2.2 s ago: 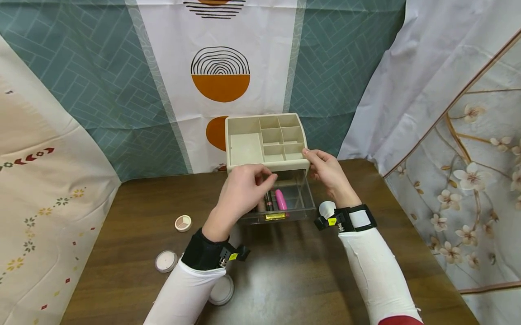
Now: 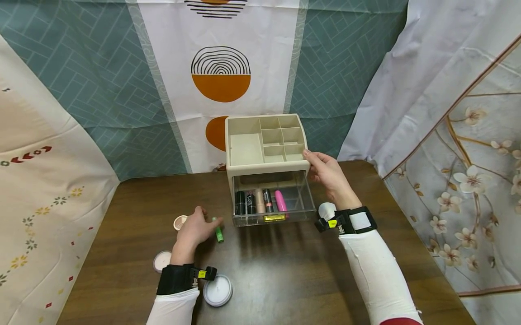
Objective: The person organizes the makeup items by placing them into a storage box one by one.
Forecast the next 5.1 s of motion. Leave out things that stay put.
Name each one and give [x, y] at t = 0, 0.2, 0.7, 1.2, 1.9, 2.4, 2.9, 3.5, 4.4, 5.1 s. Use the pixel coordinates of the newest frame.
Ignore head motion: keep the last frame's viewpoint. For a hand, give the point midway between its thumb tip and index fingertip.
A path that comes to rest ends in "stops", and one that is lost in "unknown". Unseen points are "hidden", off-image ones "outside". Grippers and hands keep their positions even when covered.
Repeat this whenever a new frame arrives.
green lip balm tube: [218, 231] [218, 230] [216, 229] [213, 229] [211, 229] [210, 229] [208, 222] [206, 202] [224, 186] [269, 187]
left hand: [210, 217] [212, 220] [212, 225] [210, 226] [209, 224] [207, 224] [205, 215] [201, 193] [218, 177] [267, 179]

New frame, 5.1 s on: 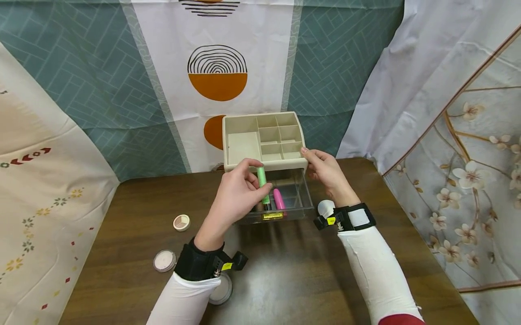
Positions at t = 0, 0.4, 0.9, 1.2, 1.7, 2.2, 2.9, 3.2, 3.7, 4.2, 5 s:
green lip balm tube: [264, 185] [273, 189] [286, 191] [291, 192] [291, 199] [291, 205] [285, 200] stops
clear drawer with gold handle: [271, 197] [271, 197] [271, 197] [271, 197] [271, 197] [271, 197] [271, 197] [271, 197] [271, 197] [271, 196] [269, 185]
left hand: [264, 177] [275, 181] [289, 186] [291, 197] [292, 199] [292, 193] [290, 198] [286, 228] [278, 228] [277, 219] [274, 200]

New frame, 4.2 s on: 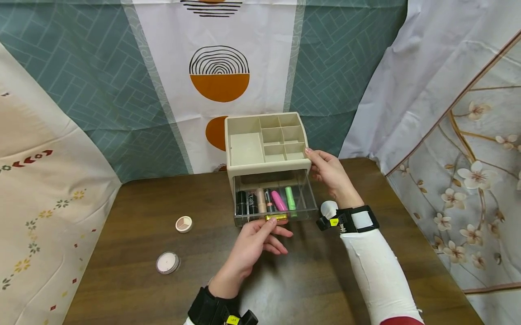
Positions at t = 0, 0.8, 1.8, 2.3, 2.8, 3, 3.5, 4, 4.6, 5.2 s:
clear drawer with gold handle: [274, 198] [272, 186] [270, 178] stops
clear divided drawer with gold handle: hidden [276, 195] [276, 195] [276, 195] [276, 195] [276, 195] [270, 194] [271, 195] [271, 202] [273, 213]
left hand: [280, 221] [277, 202] [272, 183] [272, 181] [271, 189] [269, 197] [264, 196] [265, 199] [268, 219] [272, 234]

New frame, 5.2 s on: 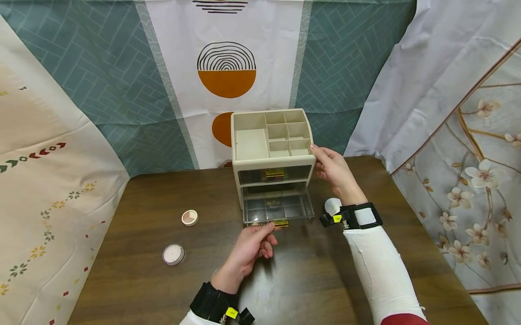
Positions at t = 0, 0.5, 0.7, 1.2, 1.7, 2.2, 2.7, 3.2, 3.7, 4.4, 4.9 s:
left hand: [275, 229] [276, 231] [275, 234] [231, 239] [198, 237] [171, 230] [180, 216] [191, 215] stops

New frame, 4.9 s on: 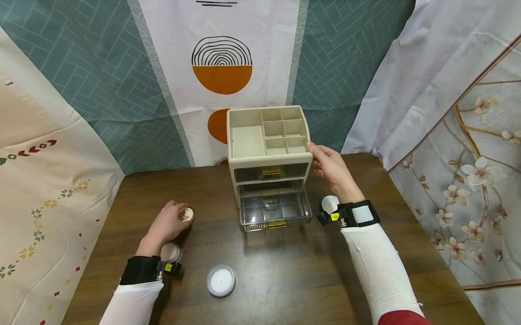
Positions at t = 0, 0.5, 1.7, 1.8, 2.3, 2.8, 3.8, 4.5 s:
small round cream concealer pot: [186, 215] [190, 210] [211, 202] [213, 202] [229, 203] [255, 203] [282, 205] [294, 208]
left hand: [187, 215] [190, 210] [212, 203] [215, 203] [231, 204] [258, 206] [285, 208] [295, 209]

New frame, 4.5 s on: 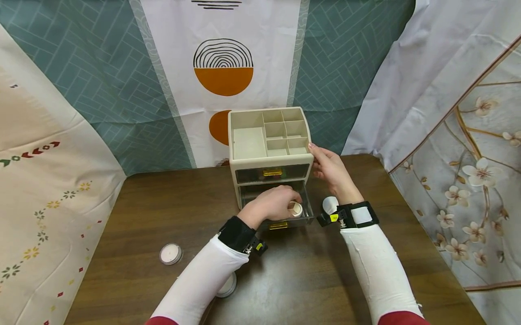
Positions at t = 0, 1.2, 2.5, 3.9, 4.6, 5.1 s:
left hand: [296, 210] [294, 208] [292, 207] [284, 200] [267, 201] [238, 204]

